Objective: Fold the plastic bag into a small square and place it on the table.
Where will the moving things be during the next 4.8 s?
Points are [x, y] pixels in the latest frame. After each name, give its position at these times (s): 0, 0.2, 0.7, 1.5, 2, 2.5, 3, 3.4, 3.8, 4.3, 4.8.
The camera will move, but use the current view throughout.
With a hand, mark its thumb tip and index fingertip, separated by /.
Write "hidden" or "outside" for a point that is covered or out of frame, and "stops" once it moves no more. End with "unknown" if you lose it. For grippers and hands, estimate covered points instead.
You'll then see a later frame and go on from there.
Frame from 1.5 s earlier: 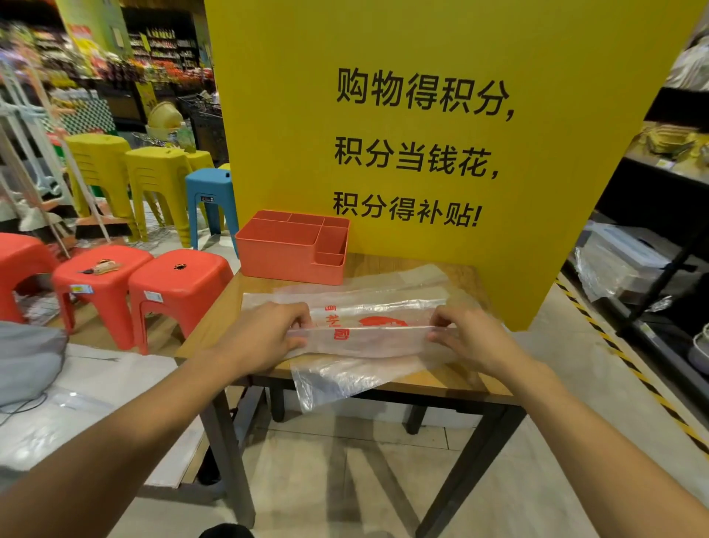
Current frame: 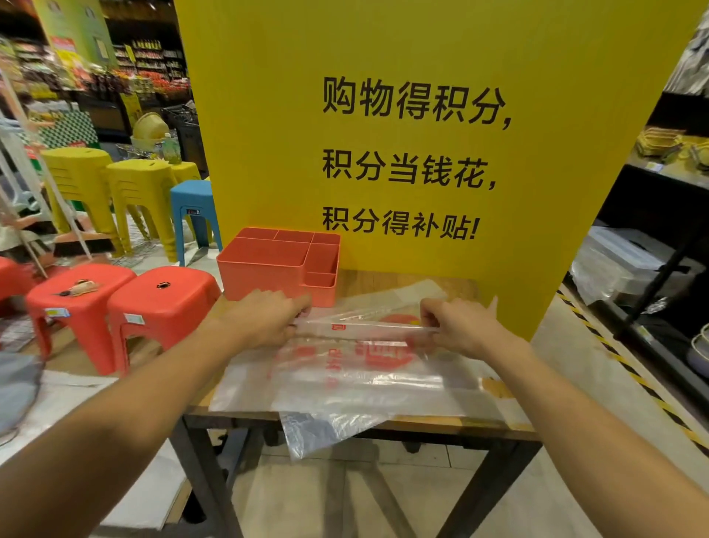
translucent plastic bag with red print: [363, 357] [361, 366] [357, 364] [359, 359] [357, 379] [359, 381] [355, 377] [358, 385] [358, 362] [349, 369] [351, 370]
left hand: [294, 326]/[299, 313] [286, 326]/[295, 319] [303, 350]/[308, 325] [298, 350]/[293, 337] [299, 369]/[292, 366] [297, 375]/[299, 360] [311, 384]/[295, 372] [306, 389]/[306, 358] [294, 356]/[286, 348] [298, 364]/[309, 340] [341, 363]/[337, 334]
right hand: [419, 337]/[432, 325] [416, 349]/[427, 334] [405, 355]/[402, 334] [411, 350]/[417, 340] [398, 365]/[414, 371] [404, 378]/[415, 365] [389, 386]/[411, 374] [397, 397]/[402, 368] [428, 377]/[437, 367] [408, 378]/[398, 355] [354, 382]/[353, 349]

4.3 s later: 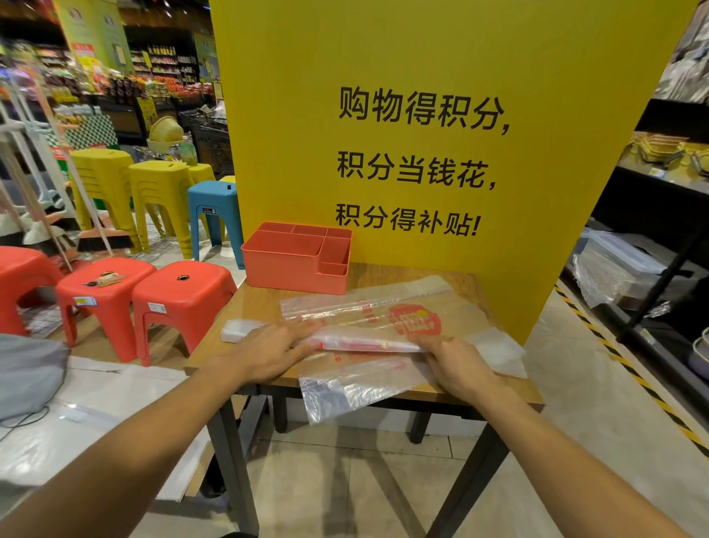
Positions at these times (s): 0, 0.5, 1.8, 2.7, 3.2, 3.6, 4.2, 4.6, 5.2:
translucent plastic bag with red print: [360, 344] [362, 346] [364, 347] [361, 341] [389, 291] [377, 340] [348, 346] [316, 346] [313, 343]
left hand: [316, 338]/[325, 319] [353, 340]/[350, 316] [261, 337]/[267, 312] [254, 319]/[253, 305] [285, 240]/[284, 229] [254, 311]/[262, 308] [332, 326]/[342, 325] [386, 366]/[381, 376] [394, 361]/[378, 359]
right hand: [412, 352]/[404, 334] [365, 352]/[364, 328] [448, 357]/[450, 330] [455, 361]/[469, 347] [491, 352]/[494, 350] [496, 367]/[493, 362] [449, 372]/[440, 364] [429, 364]/[426, 359] [403, 343]/[409, 307]

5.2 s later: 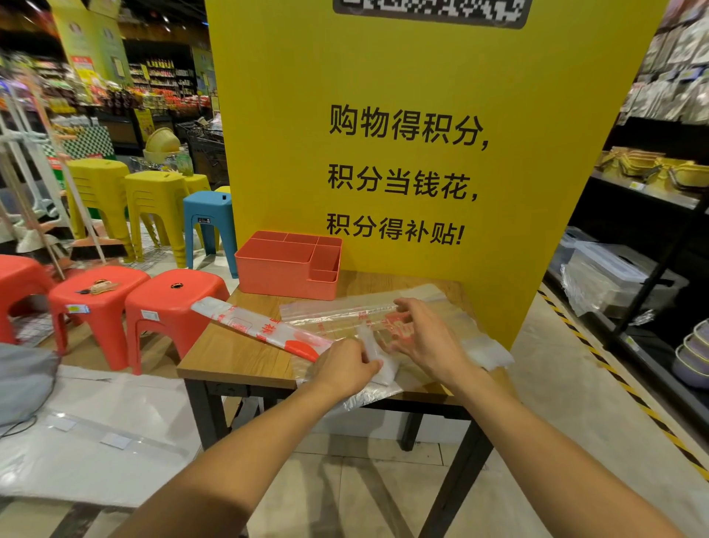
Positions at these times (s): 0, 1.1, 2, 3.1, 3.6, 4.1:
translucent plastic bag with red print: [301, 345] [293, 340] [279, 336] [274, 339] [382, 330] [422, 313]
left hand: [379, 362]/[364, 361] [349, 396]/[334, 364] [314, 385]/[305, 356] [284, 379]/[297, 366] [368, 318]/[379, 310] [409, 317]/[421, 306]
right hand: [388, 345]/[393, 311] [379, 374]/[360, 365] [348, 368]/[331, 350] [325, 360]/[313, 355] [407, 330]/[393, 308] [448, 336]/[438, 310]

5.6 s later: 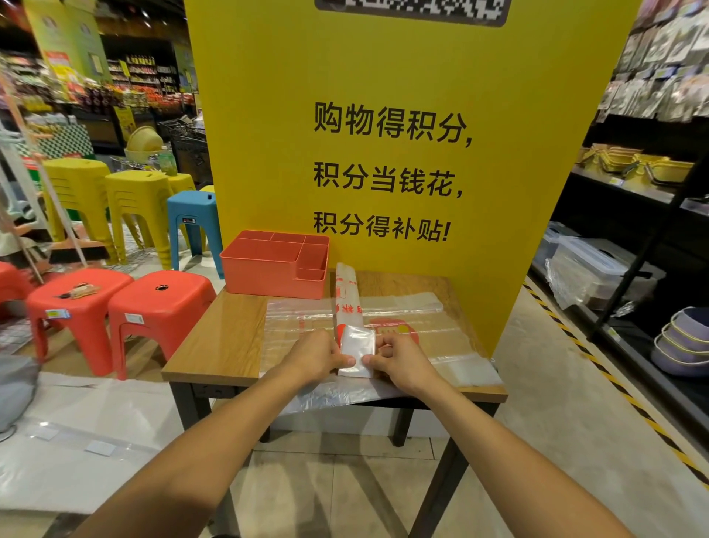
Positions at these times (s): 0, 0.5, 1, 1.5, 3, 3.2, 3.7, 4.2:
translucent plastic bag with red print: [352, 331] [345, 329] [342, 329] [339, 327] [345, 323] [345, 325] [339, 331] [338, 331]
left hand: [353, 361]/[327, 369] [342, 356]/[327, 366] [333, 348]/[325, 351] [333, 353]/[336, 343] [338, 339]/[329, 347] [336, 344]/[328, 345] [330, 349]/[331, 331] [332, 351]/[334, 338]
right hand: [365, 360]/[370, 356] [362, 354]/[363, 354] [355, 350]/[355, 343] [352, 354]/[345, 344] [355, 333]/[362, 350] [354, 337]/[360, 340] [348, 338]/[349, 332] [348, 347]/[347, 344]

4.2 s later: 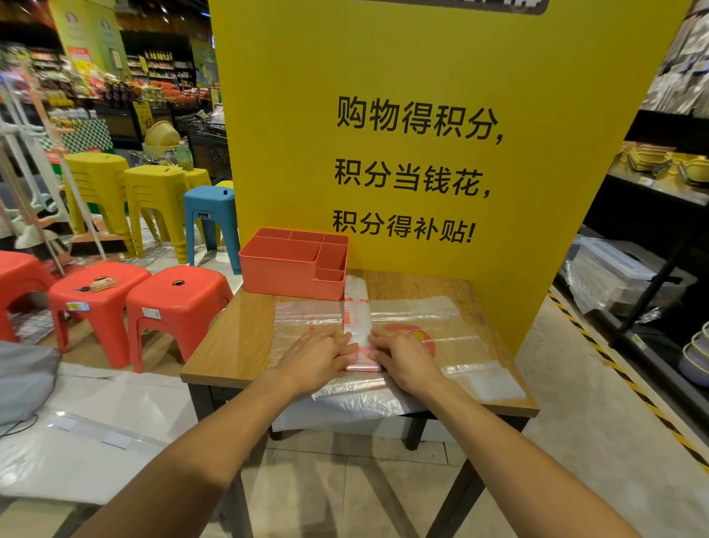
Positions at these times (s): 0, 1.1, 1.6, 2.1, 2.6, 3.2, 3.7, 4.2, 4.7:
left hand: [353, 357]/[354, 343] [351, 347]/[357, 342] [347, 349]/[351, 336] [346, 352]/[352, 339] [355, 368]/[356, 355] [352, 331]/[350, 335] [345, 338]/[341, 306] [344, 335]/[347, 321] [346, 345]/[346, 333]
right hand: [370, 352]/[368, 349] [372, 340]/[380, 338] [371, 345]/[371, 336] [369, 347]/[367, 339] [368, 354]/[363, 346] [370, 350]/[373, 345] [370, 336]/[373, 312] [368, 337]/[361, 319] [361, 340]/[362, 323]

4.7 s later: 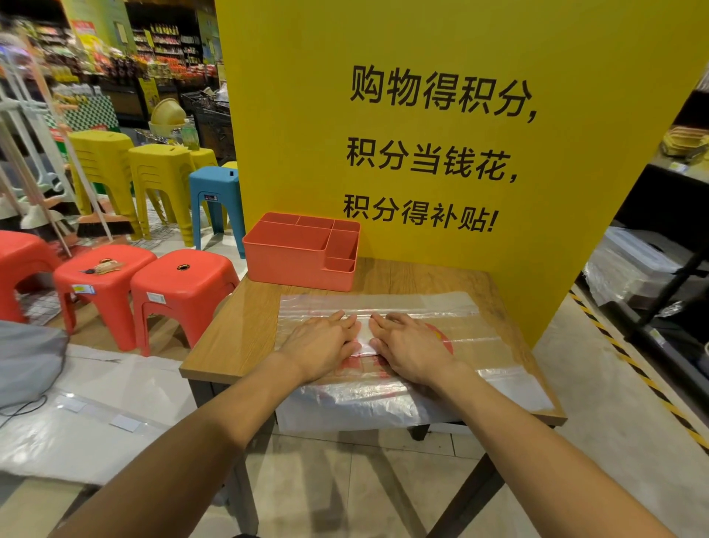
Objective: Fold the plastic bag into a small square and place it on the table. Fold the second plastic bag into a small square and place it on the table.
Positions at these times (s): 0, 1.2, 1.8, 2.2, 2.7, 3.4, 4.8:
translucent plastic bag with red print: [364, 337] [372, 306] [392, 262] [376, 257] [366, 257] [367, 254] [377, 267]
left hand: [356, 343]/[356, 329] [358, 321]/[364, 301] [353, 286]/[355, 281] [354, 315]/[367, 311] [354, 315]/[366, 311] [353, 317]/[367, 309] [328, 355]/[326, 352]
right hand: [373, 337]/[373, 318] [382, 318]/[389, 313] [403, 273]/[406, 275] [387, 265]/[395, 266] [376, 258]/[373, 258] [386, 254]/[382, 254] [460, 361]/[465, 358]

